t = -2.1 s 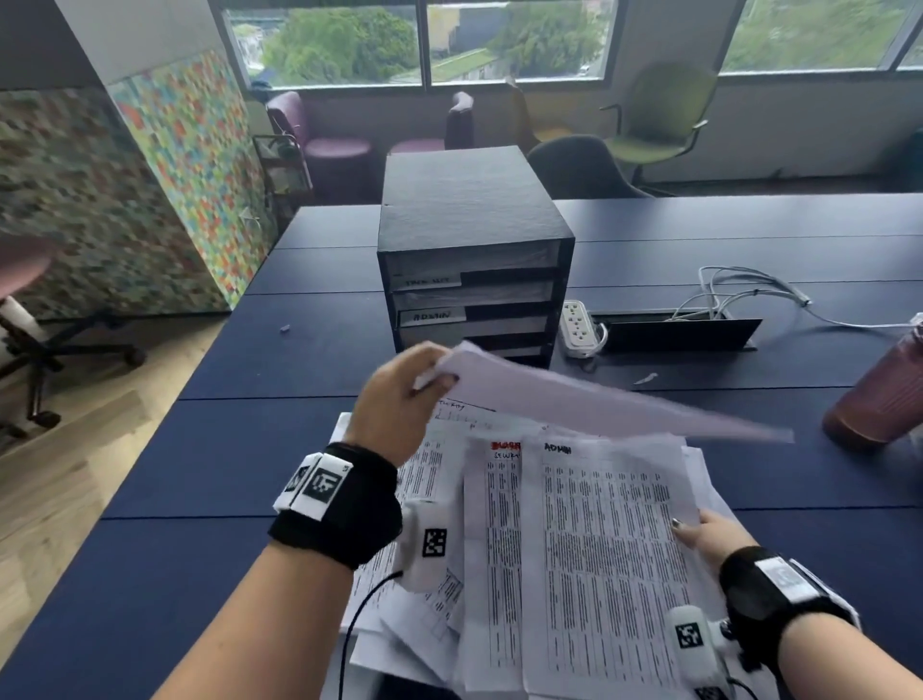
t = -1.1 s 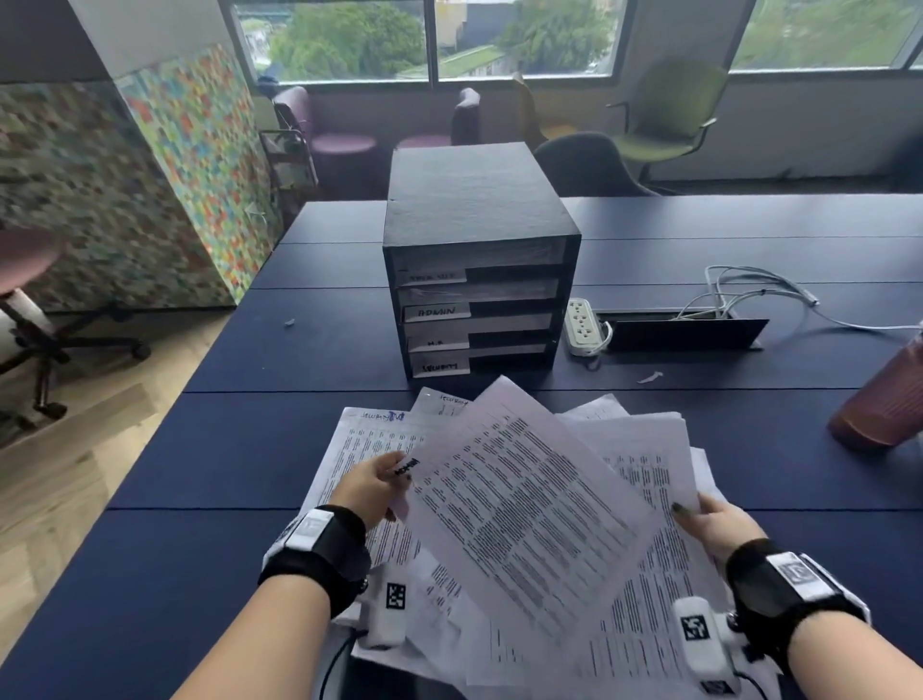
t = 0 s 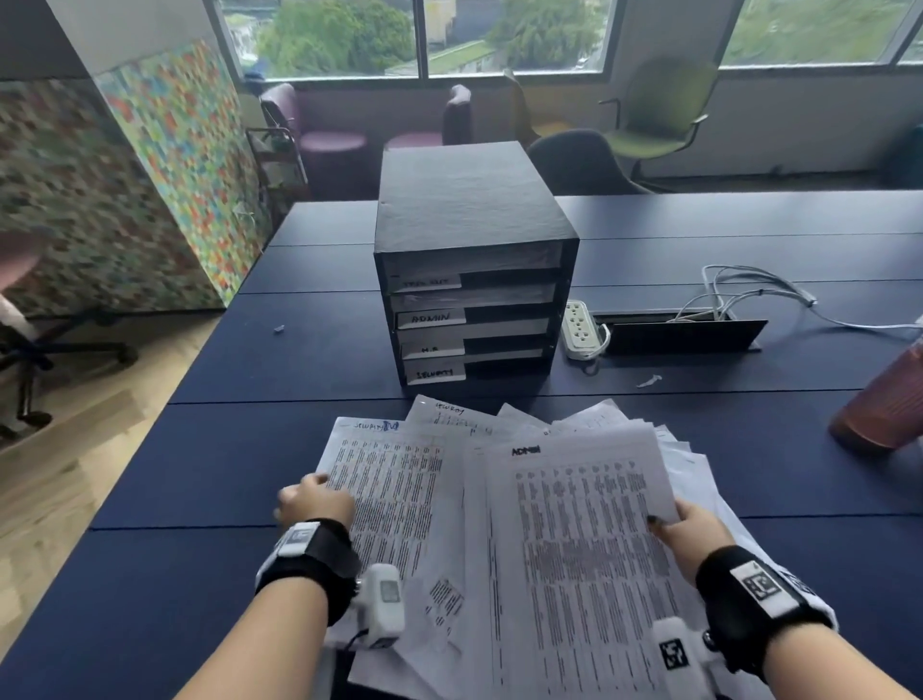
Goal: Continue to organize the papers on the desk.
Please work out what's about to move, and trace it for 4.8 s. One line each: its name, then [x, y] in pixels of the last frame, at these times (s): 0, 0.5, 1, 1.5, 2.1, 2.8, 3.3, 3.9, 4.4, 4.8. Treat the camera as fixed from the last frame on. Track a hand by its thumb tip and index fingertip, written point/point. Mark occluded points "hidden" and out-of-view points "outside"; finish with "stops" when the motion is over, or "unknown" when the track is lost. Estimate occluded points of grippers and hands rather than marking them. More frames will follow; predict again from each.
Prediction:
stack of Admin papers: [591, 570] [602, 572] [619, 561] [615, 558] [610, 565] [624, 552] [644, 532] [593, 556] stops
printed sheet with bold ADMIN heading: [591, 570] [602, 572] [619, 561] [615, 558] [610, 565] [624, 552] [644, 532] [593, 556] stops
printed sheet with blue Security heading: [387, 498] [390, 492] [394, 378] [490, 534] [495, 550] [495, 550] [495, 550] hidden hidden hidden
printed sheet marked Security: hidden hidden hidden [412, 484] [431, 508] [366, 361] [463, 502] [469, 554] stops
printed sheet marked ADMIN: hidden hidden hidden [384, 490] [384, 490] [384, 490] [396, 494] [404, 496] [406, 503] [372, 376]
left hand: [333, 498]/[329, 477] [333, 494]/[335, 498] [318, 380]/[317, 378] [456, 502]/[452, 479] [423, 504]/[406, 498] [287, 353]/[256, 341] [387, 458]/[395, 452] [381, 488]/[365, 489] [374, 480]/[380, 488] [296, 360]/[303, 362]
right hand: [645, 520]/[642, 511] [667, 547]/[659, 530] [681, 527]/[671, 513] [684, 533]/[673, 525] [655, 532]/[671, 538] [677, 516]/[678, 502] [703, 516]/[695, 503] [654, 519]/[658, 524] [660, 546]/[656, 527] [658, 537]/[654, 516]

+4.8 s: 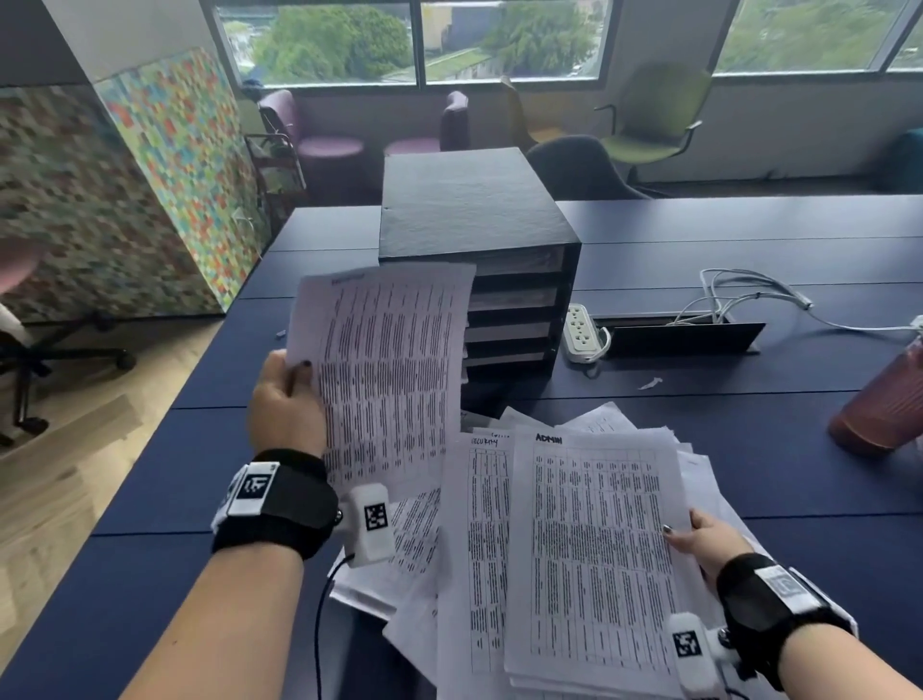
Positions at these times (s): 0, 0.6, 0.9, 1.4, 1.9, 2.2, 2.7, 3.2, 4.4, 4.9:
stack of Admin papers: [598, 556] [606, 551] [626, 535] [567, 553] [601, 558] [599, 555] [602, 557] [650, 523] [619, 542] [620, 539]
printed sheet with bold ADMIN heading: [598, 556] [606, 551] [626, 535] hidden hidden hidden hidden hidden hidden hidden
printed sheet marked ADMIN: [387, 378] [408, 324] [510, 437] [547, 521] [601, 556] [599, 554] [603, 557] [652, 523] [621, 541] [622, 538]
printed sheet marked Security: [446, 417] [446, 417] [446, 417] [446, 417] [446, 417] [421, 476] [425, 409] [437, 408] [510, 536] [510, 536]
left hand: [303, 364]/[310, 365] [305, 329]/[314, 331] [428, 404]/[434, 411] [476, 499]/[475, 473] [394, 473]/[378, 463] [408, 487]/[396, 484] [364, 413]/[378, 400] [361, 409]/[362, 398] [454, 493]/[458, 489] [470, 493]/[476, 498]
right hand: [662, 538]/[657, 518] [666, 520]/[661, 503] [643, 495]/[635, 481] [603, 468]/[598, 485] [654, 531]/[654, 525] [658, 545]/[654, 532] [659, 527]/[655, 506] [698, 522]/[692, 501] [686, 530]/[676, 515] [685, 528]/[675, 513]

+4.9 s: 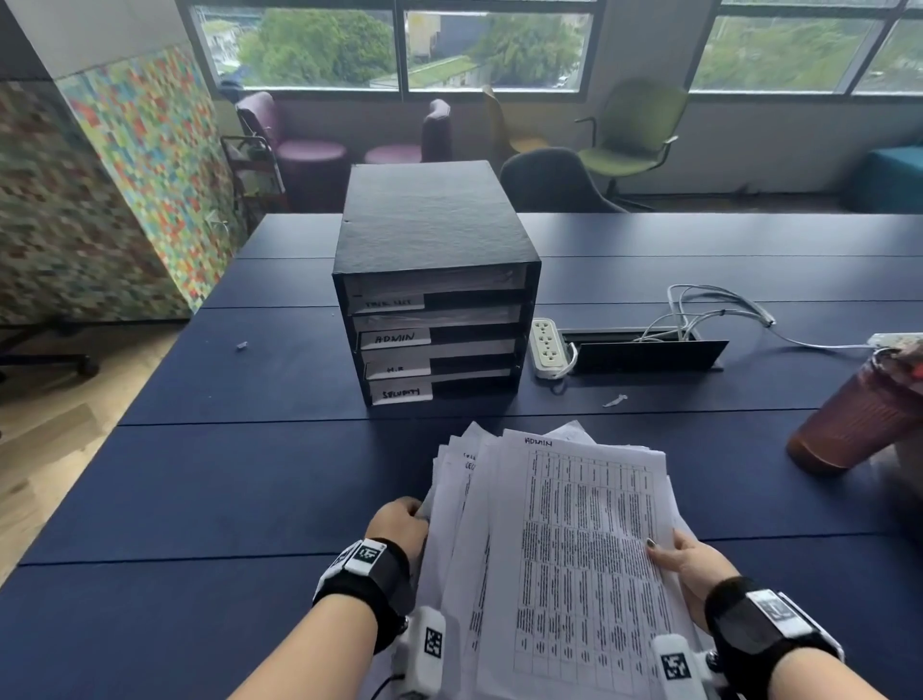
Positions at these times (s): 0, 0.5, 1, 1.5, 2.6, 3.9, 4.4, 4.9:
stack of Admin papers: [580, 563] [578, 566] [558, 558] [587, 566] [568, 582] [573, 580] [562, 576] [538, 567]
printed sheet marked ADMIN: [580, 563] [578, 566] [558, 558] [598, 558] hidden hidden hidden hidden
printed sheet with scrawled Admin heading: hidden [395, 482] [349, 389] [481, 549] [568, 582] [573, 580] [562, 576] [538, 567]
small bunch of printed sheets: hidden hidden hidden hidden hidden [443, 476] [443, 465] [413, 428]
left hand: [427, 516]/[433, 522] [330, 493]/[341, 503] [252, 418]/[262, 426] [394, 549]/[398, 552] [444, 523]/[424, 511] [439, 517]/[426, 521] [414, 522]/[418, 523] [365, 481]/[379, 464]
right hand: [644, 552]/[634, 535] [641, 551]/[633, 538] [620, 542]/[611, 526] [607, 542]/[601, 525] [631, 556]/[631, 550] [634, 552]/[634, 547] [621, 545]/[619, 535] [597, 536]/[599, 534]

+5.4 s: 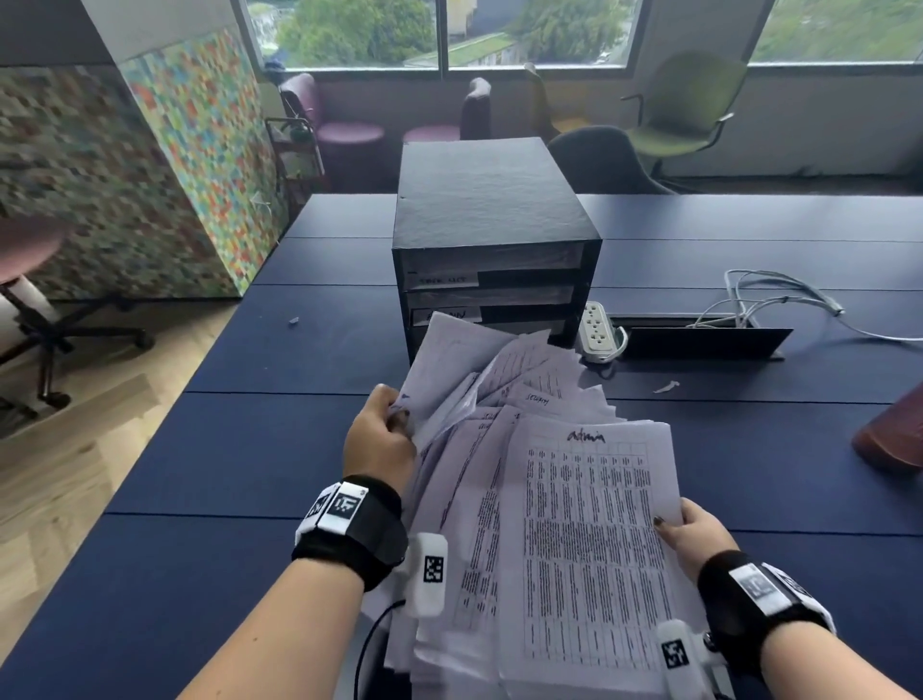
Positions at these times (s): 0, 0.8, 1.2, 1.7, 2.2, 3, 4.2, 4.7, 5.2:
stack of Admin papers: [591, 551] [589, 562] [590, 564] [593, 569] [603, 577] [636, 591] [629, 568] [614, 544] [599, 567]
printed sheet with scrawled Admin heading: [591, 551] [589, 562] [590, 564] [593, 569] [603, 577] [636, 591] [629, 568] [614, 544] [599, 567]
small bunch of printed sheets: [461, 378] [397, 361] [409, 407] [399, 404] [379, 324] [496, 449] [431, 509] [466, 515] [580, 588]
printed sheet with scribble and HR heading: hidden hidden hidden hidden hidden hidden [431, 508] [466, 515] [595, 591]
left hand: [395, 421]/[402, 424] [316, 394]/[317, 388] [354, 450]/[346, 460] [352, 448]/[358, 433] [271, 354]/[283, 342] [397, 439]/[407, 420] [314, 484]/[330, 456] [413, 476]/[420, 453] [473, 516]/[497, 512]
right hand: [651, 522]/[648, 513] [650, 534]/[645, 522] [652, 536]/[646, 519] [655, 537]/[650, 518] [662, 543]/[658, 525] [692, 555]/[686, 536] [689, 530]/[687, 515] [675, 516]/[660, 487] [663, 522]/[654, 505]

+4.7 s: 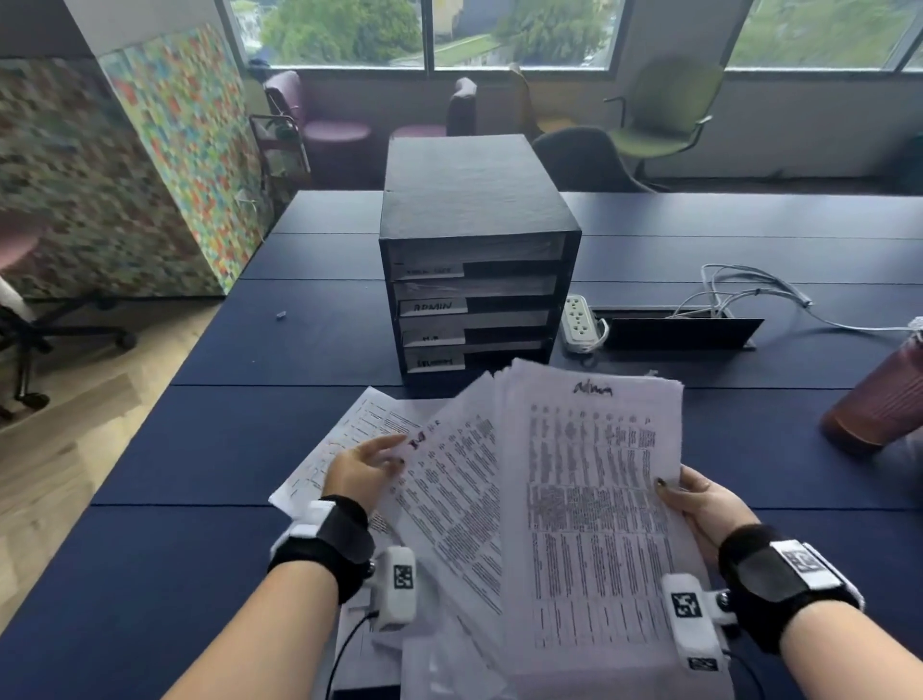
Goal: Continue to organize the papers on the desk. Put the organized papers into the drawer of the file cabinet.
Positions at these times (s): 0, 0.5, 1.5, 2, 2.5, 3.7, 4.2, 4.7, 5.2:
stack of Admin papers: [594, 520] [581, 542] [588, 547] [557, 452] [540, 463] [494, 375] [474, 339] [481, 305] [480, 293]
printed sheet with scrawled Admin heading: [594, 520] [581, 543] [588, 547] [556, 452] [539, 462] [494, 375] [475, 333] [482, 302] hidden
small bunch of printed sheets: [454, 505] [559, 573] stops
printed sheet with scribble and HR heading: [454, 505] [578, 576] stops
left hand: [401, 459]/[408, 437] [459, 498]/[483, 494] [431, 491]/[424, 458] [493, 423]/[446, 378] [463, 476]/[456, 455] [433, 410]/[435, 401] [410, 372]/[418, 363] [430, 310]/[423, 310] [432, 300]/[433, 296]
right hand: [651, 491]/[637, 466] [639, 497]/[633, 484] [630, 496]/[632, 492] [598, 390]/[573, 389] [616, 419]/[593, 413] [559, 383]/[559, 375] [535, 362]/[536, 369] [546, 324]/[553, 314] [528, 299]/[513, 304]

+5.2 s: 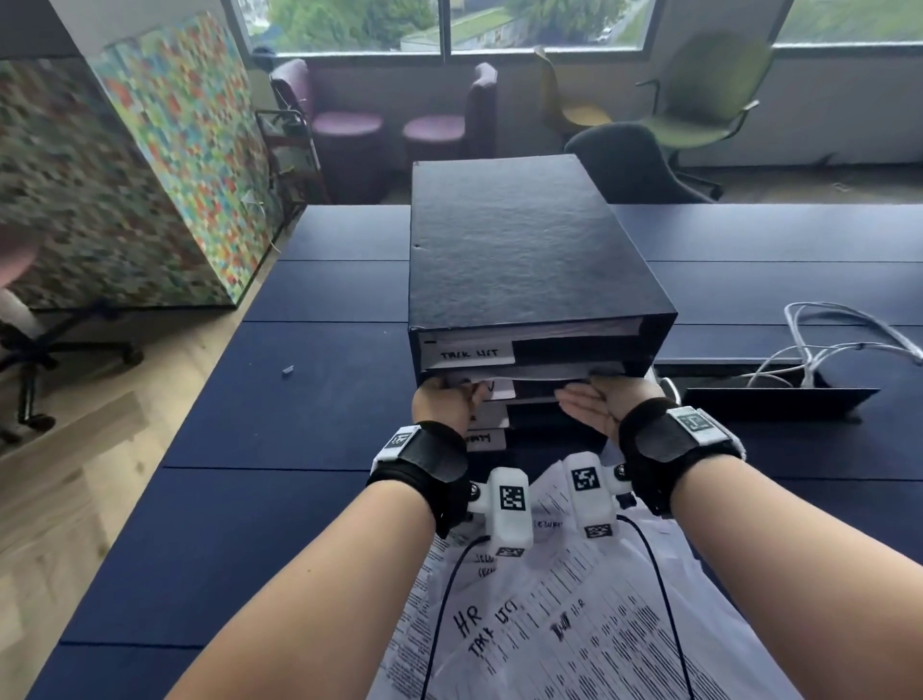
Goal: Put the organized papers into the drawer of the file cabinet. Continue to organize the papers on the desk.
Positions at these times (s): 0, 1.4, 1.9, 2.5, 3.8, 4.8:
printed sheet with scribble and HR heading: [620, 652] [620, 652] [612, 640] [581, 621] [617, 638] [591, 641]
printed sheet marked HR: [483, 603] [483, 603] [483, 603] [487, 617] [530, 616] [576, 570]
left hand: [470, 382]/[471, 377] [463, 630]/[490, 629] outside [452, 677]/[445, 679] [447, 616]/[465, 597] [453, 571]/[484, 578]
right hand: [592, 379]/[570, 380] [644, 580]/[618, 559] [671, 648]/[670, 578] [661, 605]/[661, 598] [717, 650]/[712, 631] [696, 685]/[697, 666]

